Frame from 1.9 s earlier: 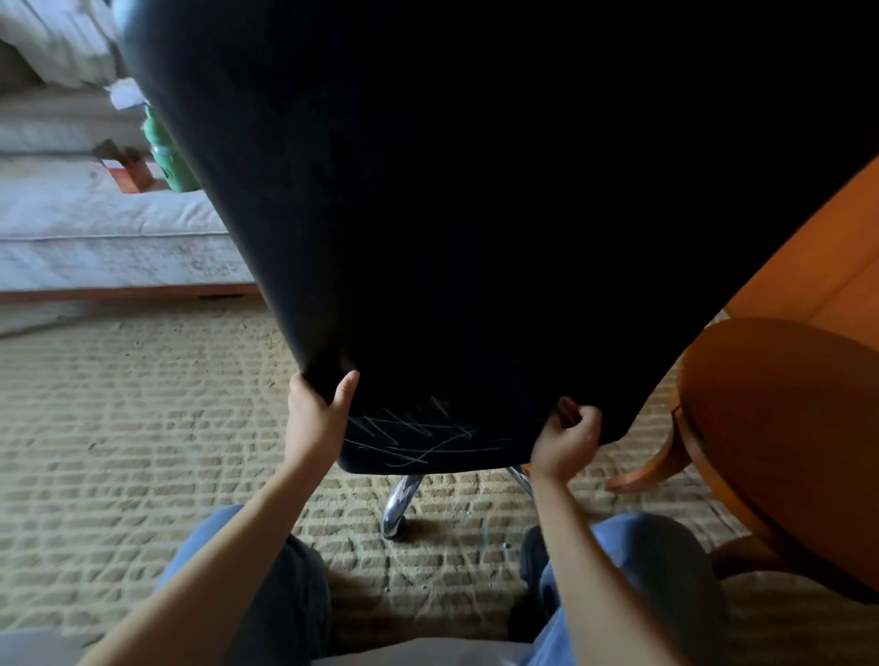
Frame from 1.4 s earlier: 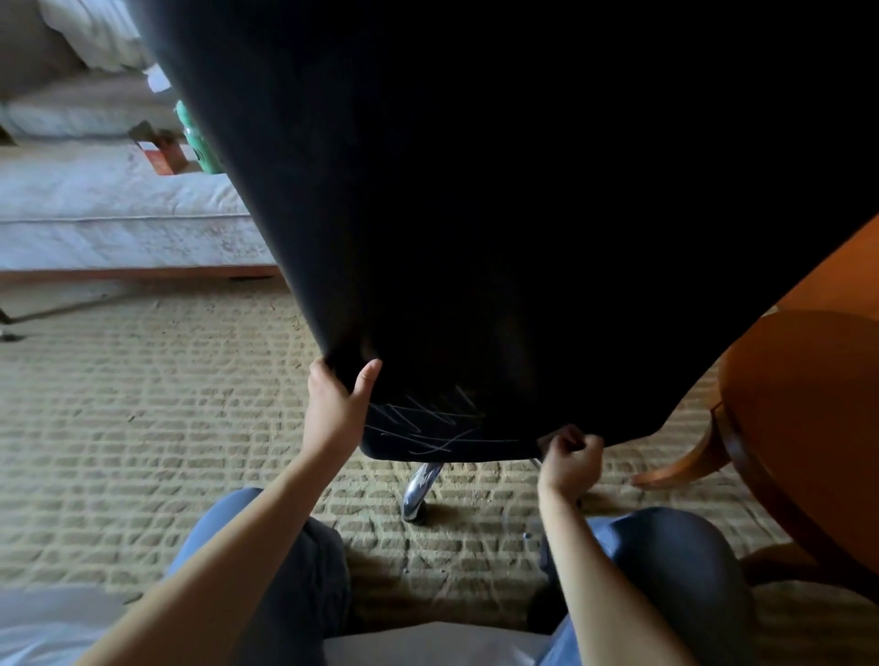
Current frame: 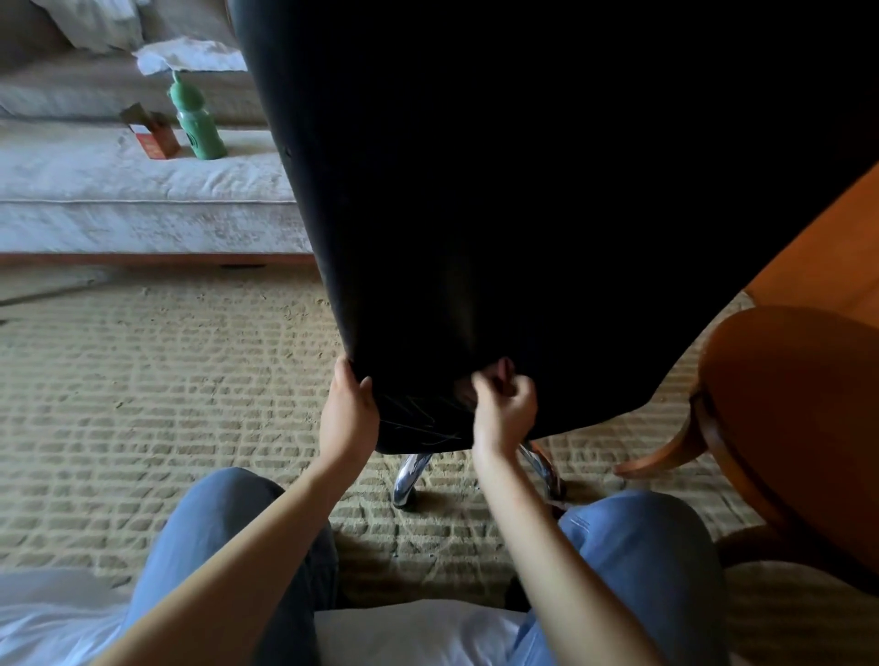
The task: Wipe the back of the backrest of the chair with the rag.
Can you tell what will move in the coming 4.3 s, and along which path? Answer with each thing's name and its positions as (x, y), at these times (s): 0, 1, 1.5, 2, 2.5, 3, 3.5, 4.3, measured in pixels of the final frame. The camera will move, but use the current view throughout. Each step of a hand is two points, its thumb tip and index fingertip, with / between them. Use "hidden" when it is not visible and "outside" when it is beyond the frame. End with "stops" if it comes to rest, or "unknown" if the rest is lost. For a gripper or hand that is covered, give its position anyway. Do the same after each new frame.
black leather office chair: (536, 227) (515, 230) (513, 238) (512, 236) (496, 237) (493, 259) (428, 281) (384, 331)
brown rag with pink trim: (494, 379) (394, 411) (376, 419) (524, 414) (466, 444) (365, 429) (338, 375) (227, 171)
left hand: (363, 378)/(362, 363) (358, 375)/(376, 361) (358, 418)/(375, 387) (355, 427)/(380, 393) (348, 435)/(375, 396) (353, 437)/(374, 396) (317, 377)/(334, 382) (192, 149)/(224, 130)
right hand: (479, 376)/(493, 374) (377, 408)/(384, 398) (368, 414)/(372, 408) (508, 426)/(519, 421) (463, 448)/(462, 444) (360, 431)/(353, 439) (346, 372)/(339, 360) (198, 99)/(224, 131)

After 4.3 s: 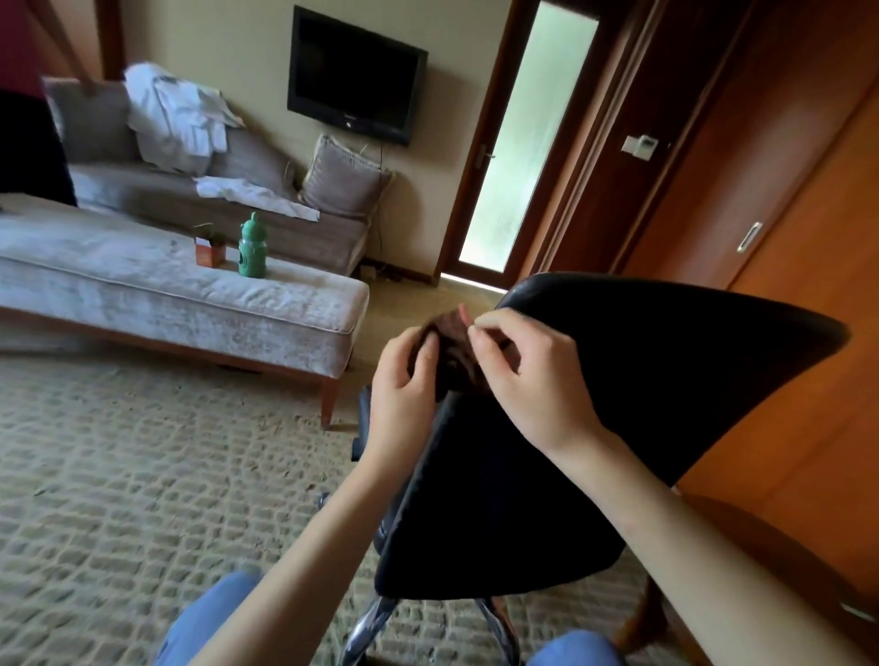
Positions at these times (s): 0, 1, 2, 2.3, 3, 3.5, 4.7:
black leather office chair: (549, 460) (550, 449) (540, 463) (532, 456) (497, 456) (510, 470) (577, 477)
brown rag with pink trim: (455, 352) (473, 484) (456, 469) (446, 514) (437, 575) (440, 649) (617, 411)
left hand: (430, 333)/(444, 326) (471, 491)/(464, 465) (458, 483)/(464, 477) (453, 529)/(450, 513) (449, 594)/(439, 567) (440, 646)/(437, 659) (626, 421)/(609, 409)
right hand: (476, 326)/(472, 337) (582, 289)/(599, 316) (599, 289)/(614, 315) (592, 291)/(608, 321) (515, 457)/(518, 467) (552, 467)/(556, 481) (639, 428)/(625, 420)

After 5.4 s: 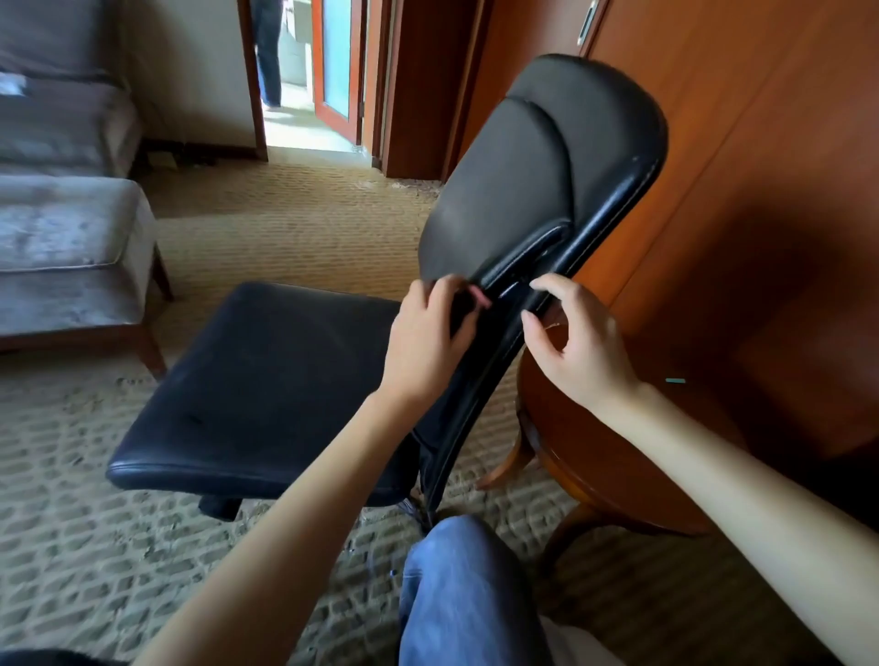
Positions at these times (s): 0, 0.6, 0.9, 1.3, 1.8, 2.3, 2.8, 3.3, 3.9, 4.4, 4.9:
black leather office chair: (439, 330) (454, 332) (452, 336) (443, 337) (447, 344) (435, 347) (449, 351) (447, 335) (416, 285) (351, 270) (351, 270)
brown rag with pink trim: (464, 303) (393, 428) (384, 395) (429, 362) (362, 468) (447, 389) (407, 478) (372, 377) (395, 283) (353, 321) (329, 334)
left hand: (473, 314)/(464, 285) (398, 434)/(397, 431) (404, 397)/(373, 378) (430, 365)/(432, 349) (373, 469)/(361, 468) (460, 391)/(453, 376) (410, 487)/(406, 477) (380, 382)/(369, 381) (407, 286)/(395, 284) (361, 315)/(361, 318) (302, 318)/(311, 312)
right hand: (528, 307)/(540, 272) (518, 312)/(530, 280) (508, 312)/(520, 280) (477, 322)/(493, 290) (502, 313)/(518, 284) (483, 322)/(494, 293) (503, 311)/(520, 283) (537, 295)/(553, 266) (547, 260)/(550, 209) (357, 338)/(354, 337) (333, 335)/(344, 335)

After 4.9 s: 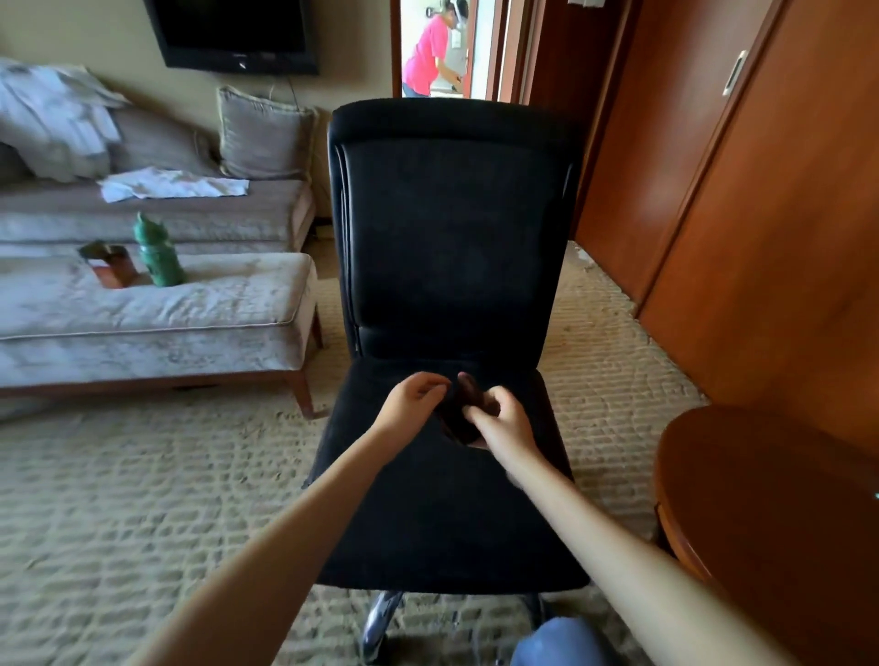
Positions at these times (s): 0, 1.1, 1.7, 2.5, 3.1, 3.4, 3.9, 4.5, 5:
black leather office chair: (446, 343) (426, 320) (420, 345) stops
brown rag with pink trim: (461, 409) (347, 350) (398, 343) (562, 397) (569, 411) (549, 424) (567, 440) (552, 455) (585, 483)
left hand: (439, 392)/(447, 386) (307, 326)/(318, 302) (376, 319)/(375, 317) (548, 362)/(548, 361) (554, 359)/(553, 352) (560, 379)/(569, 363) (556, 382)/(536, 391) (518, 351)/(525, 372) (590, 406)/(602, 396)
right hand: (465, 410)/(475, 411) (359, 346)/(358, 338) (404, 335)/(406, 331) (553, 380)/(578, 382) (587, 393)/(589, 376) (585, 387)/(585, 398) (611, 395)/(607, 408) (650, 409)/(626, 400) (593, 403)/(597, 404)

